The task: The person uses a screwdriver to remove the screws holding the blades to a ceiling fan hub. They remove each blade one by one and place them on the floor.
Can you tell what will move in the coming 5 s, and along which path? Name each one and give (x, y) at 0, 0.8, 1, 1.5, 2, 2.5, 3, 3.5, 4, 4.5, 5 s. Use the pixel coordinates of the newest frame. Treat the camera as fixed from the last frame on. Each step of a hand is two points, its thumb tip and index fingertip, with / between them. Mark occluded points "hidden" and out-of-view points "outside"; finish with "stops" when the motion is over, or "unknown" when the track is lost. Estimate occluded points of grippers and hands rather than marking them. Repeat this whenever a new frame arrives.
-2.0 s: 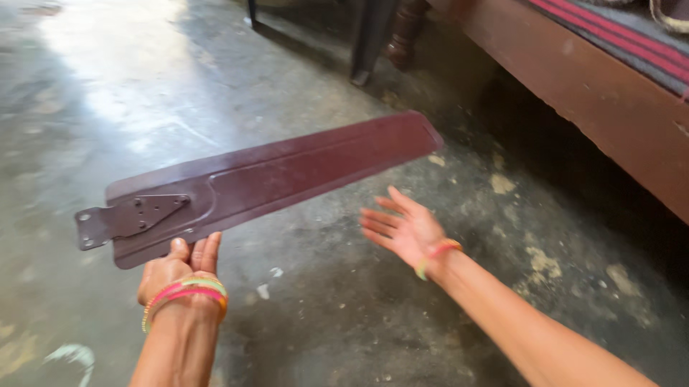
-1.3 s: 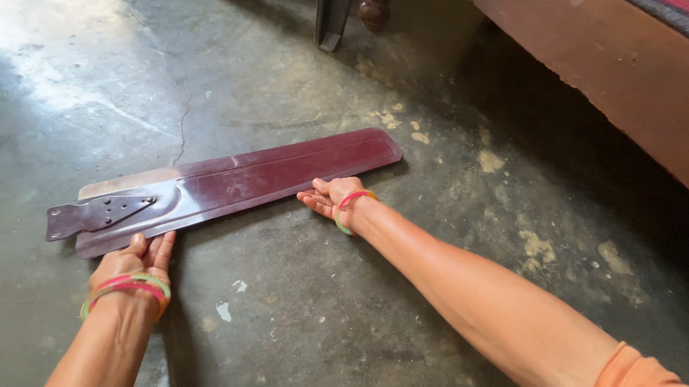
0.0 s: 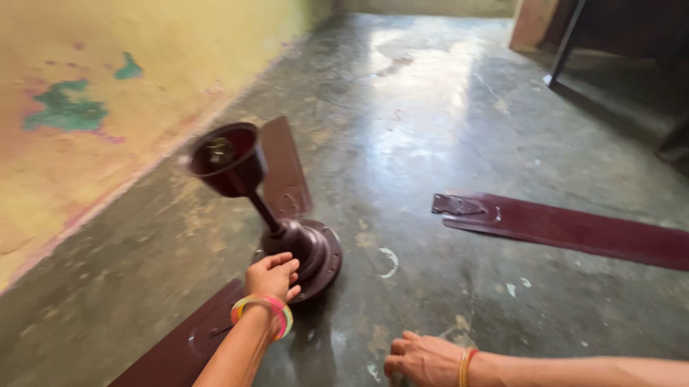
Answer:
maroon ceiling fan with downrod: (293, 247) (293, 247) (293, 247) (293, 247) (293, 247) (293, 247) (293, 247) (305, 261) (312, 248) (308, 254) (307, 262)
yellow and green screwdrivers: hidden hidden (624, 370) outside outside outside stops
black and orange screwdriver: hidden hidden hidden hidden hidden hidden outside (398, 348) (393, 309) (398, 305) (418, 270)
left hand: (294, 261)/(291, 255) (395, 309)/(397, 303) (461, 308)/(467, 308) outside outside (600, 278)/(633, 303) (343, 247)/(344, 255) (300, 214)/(274, 200) (314, 220)/(290, 216) (316, 239)/(295, 224) (306, 240)/(299, 238)
right hand: (401, 380)/(387, 375) outside outside/(655, 386) outside outside outside (435, 354)/(424, 337) (414, 365)/(413, 355) (400, 322)/(400, 311) (401, 311)/(396, 305) (410, 282)/(411, 275)

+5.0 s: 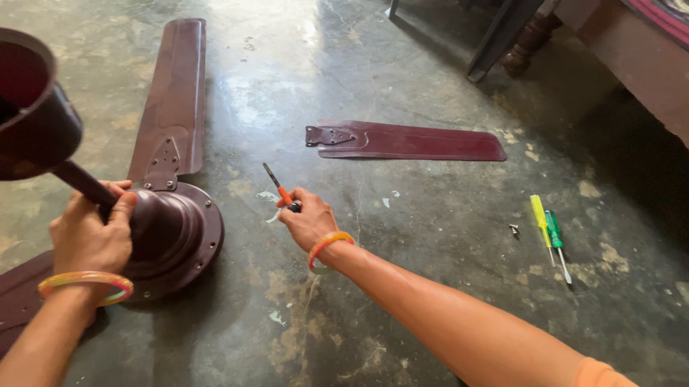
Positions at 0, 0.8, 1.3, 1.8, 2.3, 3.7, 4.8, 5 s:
maroon ceiling fan with downrod: (151, 228) (197, 292) (190, 263) (194, 271) (191, 284) (189, 286) (203, 280) (202, 281)
black and orange screwdriver: (287, 199) (286, 202) (288, 211) (317, 224) (276, 246) (245, 255) (226, 248) (227, 244)
left hand: (132, 197)/(120, 196) (173, 267)/(165, 263) (156, 237)/(143, 217) (162, 249)/(145, 222) (161, 266)/(163, 250) (202, 283)/(141, 248) (186, 263)/(165, 238) (185, 261)/(166, 234)
right hand: (281, 214)/(282, 207) (265, 223)/(269, 212) (288, 224)/(293, 213) (335, 230)/(312, 215) (296, 250)/(280, 239) (251, 235)/(250, 223) (233, 229)/(230, 218) (239, 227)/(232, 217)

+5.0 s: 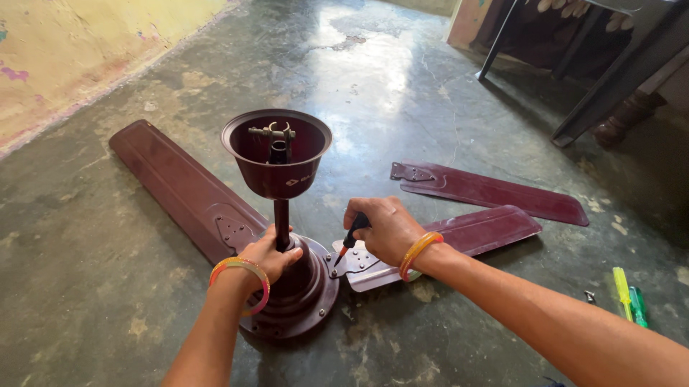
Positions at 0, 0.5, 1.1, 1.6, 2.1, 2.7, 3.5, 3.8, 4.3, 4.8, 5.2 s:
black and orange screwdriver: (349, 242) (349, 243) (346, 242) (348, 242) (346, 242) (346, 241) (338, 251) stops
left hand: (299, 252)/(285, 229) (300, 251)/(287, 228) (300, 252)/(287, 229) (301, 251)/(286, 230) (300, 253)/(286, 234) (301, 252)/(286, 235) (300, 255)/(289, 232) (297, 258)/(289, 236) (288, 257)/(288, 246) (295, 253)/(292, 243) (293, 244)/(291, 235)
right hand: (355, 232)/(351, 223) (354, 224)/(352, 217) (349, 223)/(352, 216) (347, 221)/(354, 217) (344, 220)/(352, 217) (345, 220)/(354, 218) (332, 235)/(345, 229) (339, 244)/(338, 237) (322, 253)/(334, 247) (338, 257)/(333, 254) (336, 254)/(326, 240)

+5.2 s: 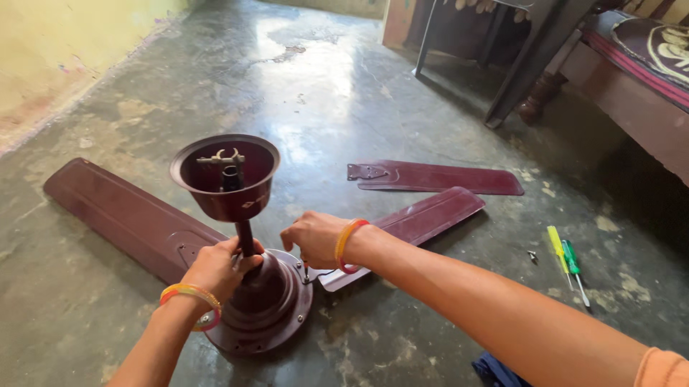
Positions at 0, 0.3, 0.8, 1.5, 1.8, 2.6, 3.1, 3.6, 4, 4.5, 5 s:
maroon ceiling fan with downrod: (258, 288) (254, 286) (250, 285) (251, 287) (251, 287) (251, 289) (251, 288) (258, 295) (247, 297) stops
black and orange screwdriver: (305, 261) (313, 253) (305, 253) (310, 253) (312, 252) (314, 253) (313, 252) (309, 258) (301, 268) (301, 267) (301, 275)
right hand: (302, 259)/(289, 248) (310, 245)/(324, 239) (304, 261)/(322, 243) (311, 243)/(316, 239) (313, 243)/(317, 238) (316, 244)/(319, 240) (311, 241)/(317, 239) (307, 246)/(317, 239) (312, 253)/(315, 253) (304, 255)/(293, 260) (308, 269)/(317, 264)

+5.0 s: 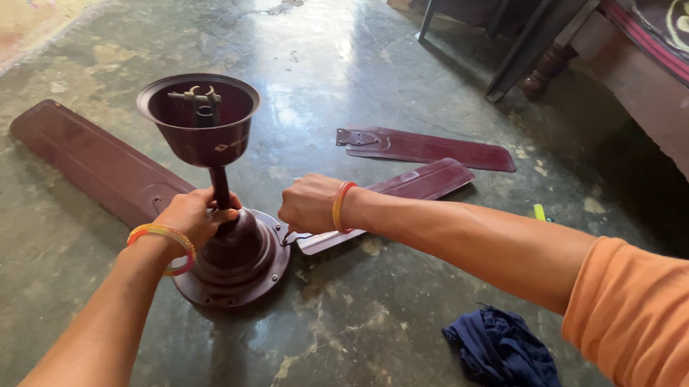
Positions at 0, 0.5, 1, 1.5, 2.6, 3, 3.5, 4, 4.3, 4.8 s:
black and orange screwdriver: (289, 231) (295, 219) (295, 215) (283, 223) (287, 219) (298, 212) (286, 220) (288, 224) (299, 217) (303, 220)
left hand: (235, 217)/(234, 208) (230, 212)/(228, 203) (235, 209)/(233, 201) (235, 211)/(233, 202) (236, 210)/(233, 200) (239, 210)/(235, 203) (240, 209)/(239, 199) (238, 212)/(236, 201) (239, 209)/(237, 203) (239, 202)/(236, 199)
right hand: (296, 225)/(305, 221) (300, 217)/(309, 206) (295, 211)/(305, 207) (296, 212)/(295, 210) (287, 218)/(306, 204) (311, 213)/(304, 209) (289, 209)/(295, 201) (298, 212)/(304, 208) (303, 217)/(300, 215) (306, 220)/(310, 221)

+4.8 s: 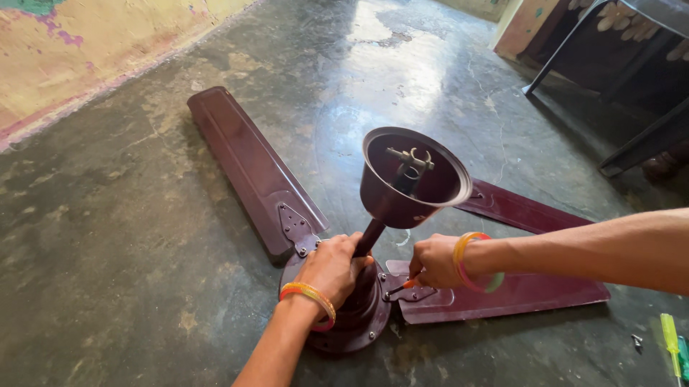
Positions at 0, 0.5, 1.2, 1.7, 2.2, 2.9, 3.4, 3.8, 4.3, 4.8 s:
black and orange screwdriver: (411, 283) (408, 287) (417, 288) (401, 285) (424, 290) (407, 290) (398, 293) (394, 298) (394, 300) (405, 298)
right hand: (417, 284)/(417, 284) (431, 291)/(419, 288) (420, 285)/(422, 287) (426, 282)/(427, 272) (433, 297)/(419, 290) (421, 286)/(414, 286) (424, 285)/(431, 285) (427, 296)/(429, 292) (419, 296)/(421, 287) (417, 293)/(420, 283)

